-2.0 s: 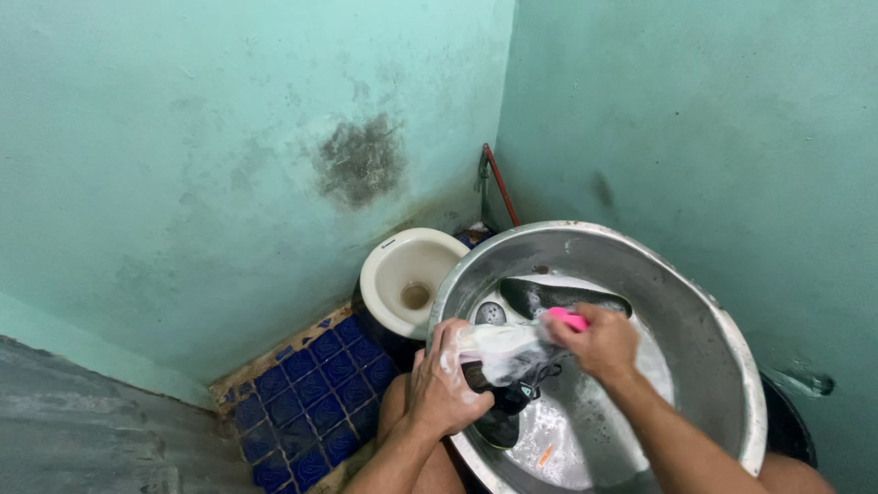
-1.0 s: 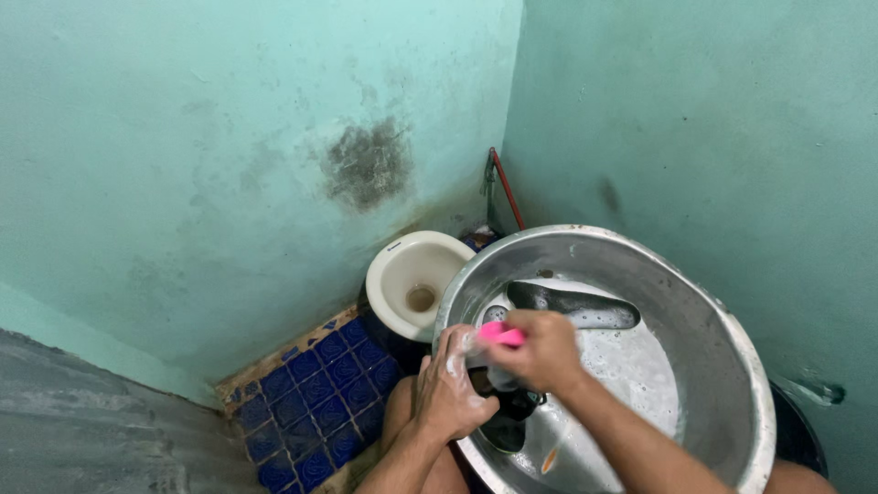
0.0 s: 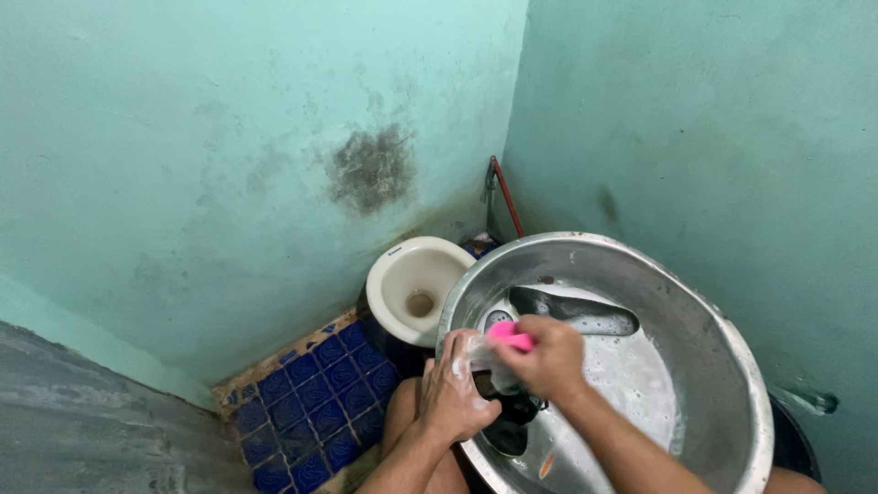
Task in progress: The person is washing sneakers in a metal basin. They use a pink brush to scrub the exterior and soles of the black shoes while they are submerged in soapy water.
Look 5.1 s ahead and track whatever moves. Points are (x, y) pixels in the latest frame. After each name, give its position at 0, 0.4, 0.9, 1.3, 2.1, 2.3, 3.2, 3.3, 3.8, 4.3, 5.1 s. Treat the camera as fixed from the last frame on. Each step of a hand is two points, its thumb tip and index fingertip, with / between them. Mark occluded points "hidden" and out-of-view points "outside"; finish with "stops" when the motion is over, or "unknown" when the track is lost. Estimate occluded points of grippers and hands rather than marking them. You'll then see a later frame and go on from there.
pink scrub brush: (508, 338) (580, 343) (533, 357) (457, 391) (492, 390) (592, 348) (605, 354) (606, 358) (622, 359) (494, 341) (562, 345)
black sneaker with white sole: (502, 381) (514, 368) (502, 367) (547, 362) (504, 353) (517, 366) (522, 366) (522, 366) (525, 367) (563, 364) (515, 367)
right hand: (493, 338)/(508, 334) (552, 343)/(571, 348) (509, 358)/(538, 361) (445, 402)/(483, 393) (472, 404)/(501, 397) (564, 349)/(582, 348) (596, 354)/(605, 354) (599, 367)/(610, 350) (605, 362)/(640, 351) (488, 359)/(509, 315) (553, 367)/(546, 318)

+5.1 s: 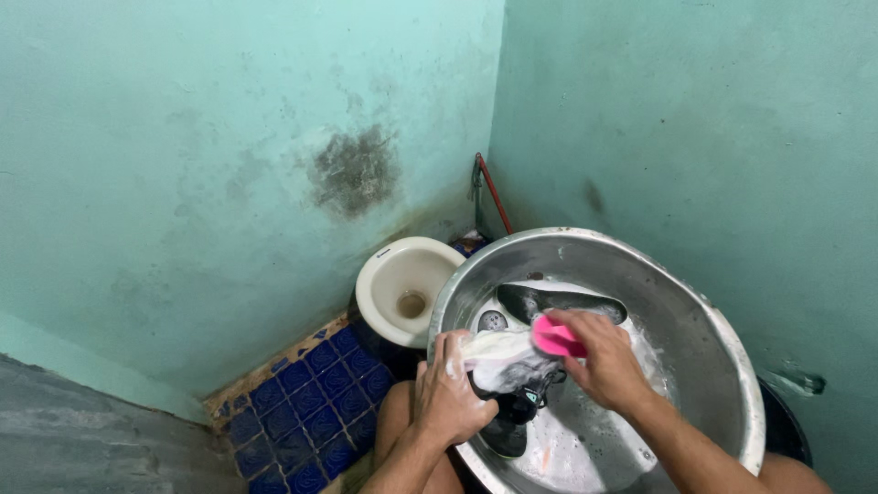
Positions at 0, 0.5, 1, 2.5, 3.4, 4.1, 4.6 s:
pink scrub brush: (556, 338) (536, 337) (516, 330) (503, 332) (509, 327) (446, 354) (511, 326)
black sneaker with white sole: (509, 362) (503, 362) (493, 367) (494, 376) (495, 372) (549, 360) (496, 368)
left hand: (488, 401)/(465, 334) (487, 398)/(462, 333) (487, 400)/(465, 335) (486, 403)/(468, 337) (490, 400)/(472, 336) (498, 395)/(484, 344) (490, 400)/(470, 336)
right hand: (547, 360)/(539, 311) (543, 354)/(522, 313) (493, 334)/(522, 331) (483, 336)/(503, 329) (486, 327)/(510, 329) (424, 368)/(462, 359) (490, 327)/(513, 327)

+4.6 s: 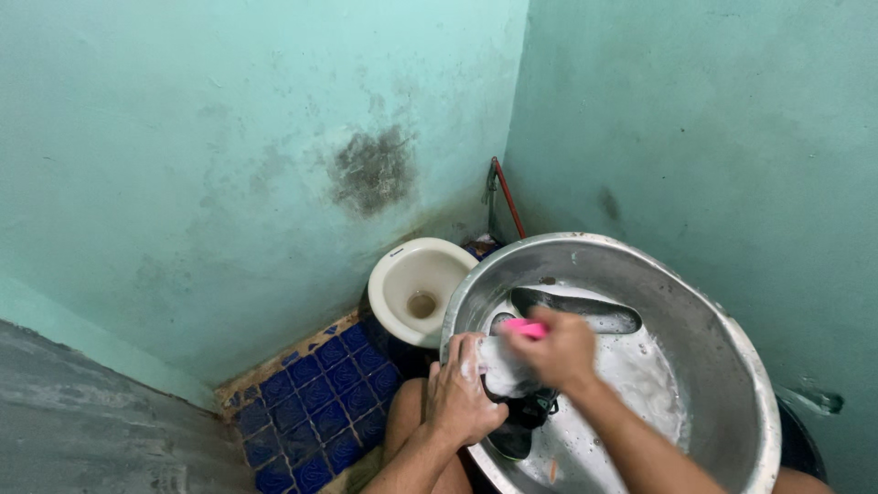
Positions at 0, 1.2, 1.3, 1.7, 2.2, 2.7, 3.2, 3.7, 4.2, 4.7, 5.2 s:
pink scrub brush: (523, 331) (536, 334) (472, 346) (563, 332) (513, 345) (447, 369) (545, 337) (558, 334) (468, 365) (487, 350) (543, 334)
black sneaker with white sole: (506, 372) (507, 371) (567, 365) (515, 370) (505, 383) (551, 364) (514, 374) (516, 372) (570, 372) (580, 369) (513, 373)
left hand: (499, 403)/(481, 338) (495, 404)/(481, 339) (499, 405)/(488, 359) (494, 406)/(478, 339) (495, 409)/(481, 343) (522, 404)/(519, 368) (497, 406)/(483, 341) (494, 407)/(478, 337) (506, 405)/(498, 354) (501, 411)/(496, 352) (497, 405)/(485, 342)
right hand: (501, 330)/(524, 332) (513, 333)/(538, 339) (451, 352)/(481, 350) (537, 330)/(562, 335) (493, 352)/(518, 345) (432, 380)/(468, 375) (525, 332)/(547, 339) (536, 335)/(560, 333) (458, 369)/(487, 362) (471, 357)/(496, 354) (520, 332)/(541, 330)

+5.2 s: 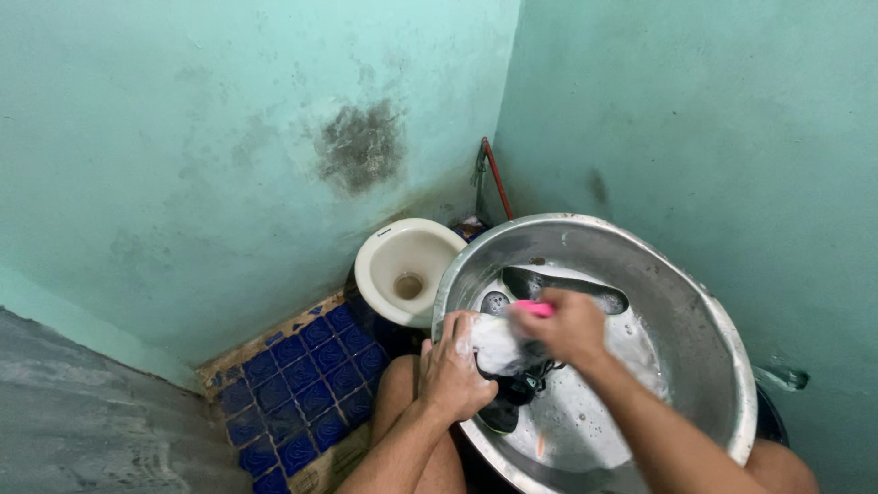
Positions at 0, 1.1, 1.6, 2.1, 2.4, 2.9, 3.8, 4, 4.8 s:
pink scrub brush: (532, 312) (567, 319) (567, 331) (539, 349) (523, 350) (554, 324) (466, 359) (558, 329) (552, 332)
black sneaker with white sole: (502, 350) (514, 349) (512, 348) (504, 350) (500, 344) (508, 348) (542, 338) (511, 351) (508, 349)
right hand: (510, 310)/(530, 308) (540, 316)/(559, 323) (541, 327)/(561, 330) (517, 348)/(543, 351) (503, 347)/(520, 360) (535, 319)/(551, 325) (452, 370)/(482, 371) (535, 324)/(557, 333) (530, 333)/(547, 337)

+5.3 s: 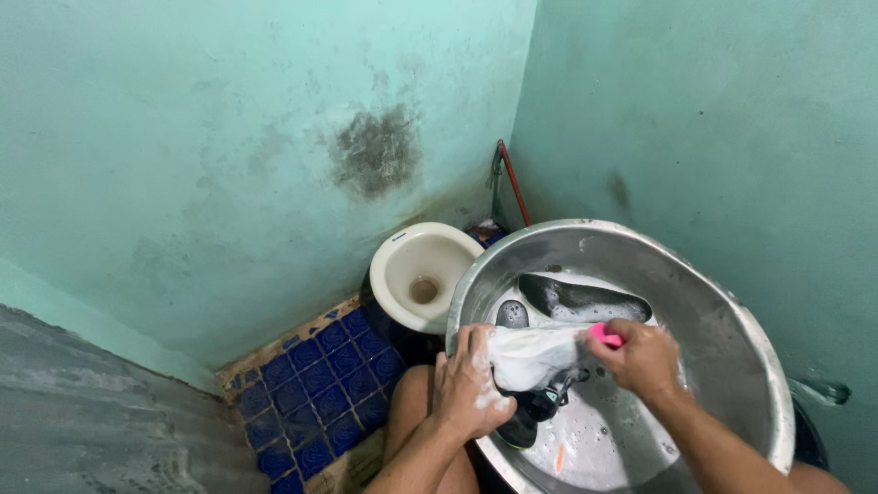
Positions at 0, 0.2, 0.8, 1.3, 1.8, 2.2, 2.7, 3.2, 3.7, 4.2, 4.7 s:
pink scrub brush: (604, 336) (565, 343) (602, 328) (560, 339) (492, 374) (613, 355) (625, 348) (624, 341) (615, 329) (583, 338) (574, 345)
black sneaker with white sole: (532, 360) (523, 361) (534, 360) (521, 364) (557, 345) (538, 361) (549, 368) (554, 366) (553, 362) (543, 367) (542, 366)
left hand: (503, 396)/(491, 330) (508, 400)/(492, 328) (503, 395)/(490, 328) (499, 399)/(486, 331) (505, 404)/(489, 335) (513, 402)/(487, 331) (522, 415)/(499, 342) (525, 425)/(506, 357) (521, 427)/(526, 332) (524, 425)/(528, 334) (545, 405)/(530, 334)
right hand: (576, 337)/(595, 337) (544, 335)/(562, 344) (582, 325)/(599, 337) (541, 336)/(554, 342) (480, 375)/(509, 382) (613, 307)/(604, 336) (611, 335)/(621, 339) (603, 335)/(630, 319) (597, 334)/(634, 295) (574, 355)/(604, 312) (566, 365)/(591, 320)

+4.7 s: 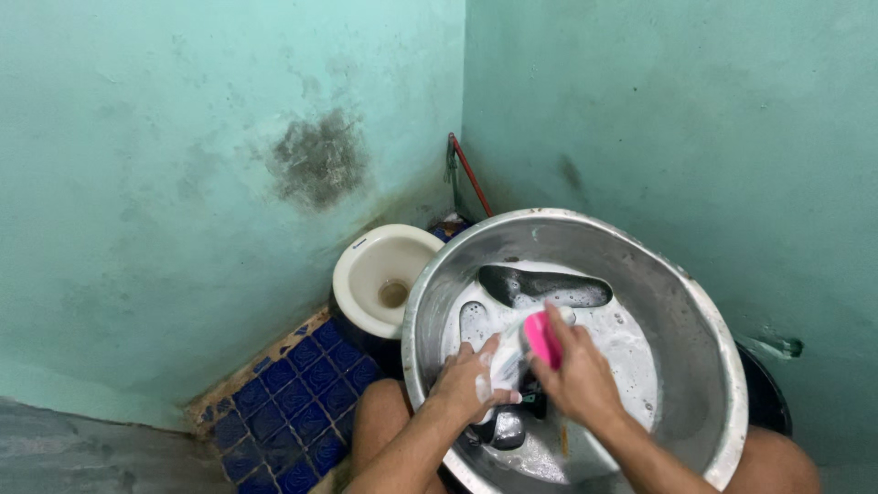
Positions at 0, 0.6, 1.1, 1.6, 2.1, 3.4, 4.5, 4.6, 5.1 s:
pink scrub brush: (540, 339) (549, 321) (571, 312) (579, 312) (568, 309) (569, 302) (602, 316) (602, 318) (592, 309)
black sneaker with white sole: (510, 365) (512, 359) (519, 352) (518, 350) (514, 351) (521, 348) (526, 351) (523, 346) (520, 343)
left hand: (516, 404)/(497, 333) (504, 395)/(489, 336) (501, 393)/(487, 337) (501, 395)/(486, 336) (501, 393)/(486, 334) (505, 390)/(490, 332) (500, 419)/(482, 335) (496, 408)/(470, 334) (495, 371)/(467, 314)
right hand: (534, 361)/(555, 311) (554, 338)/(540, 303) (573, 322)/(558, 298) (576, 323)/(568, 294) (573, 324)/(558, 290) (562, 315)/(553, 290) (590, 305)/(605, 288) (591, 305)/(603, 280) (578, 307)/(607, 278)

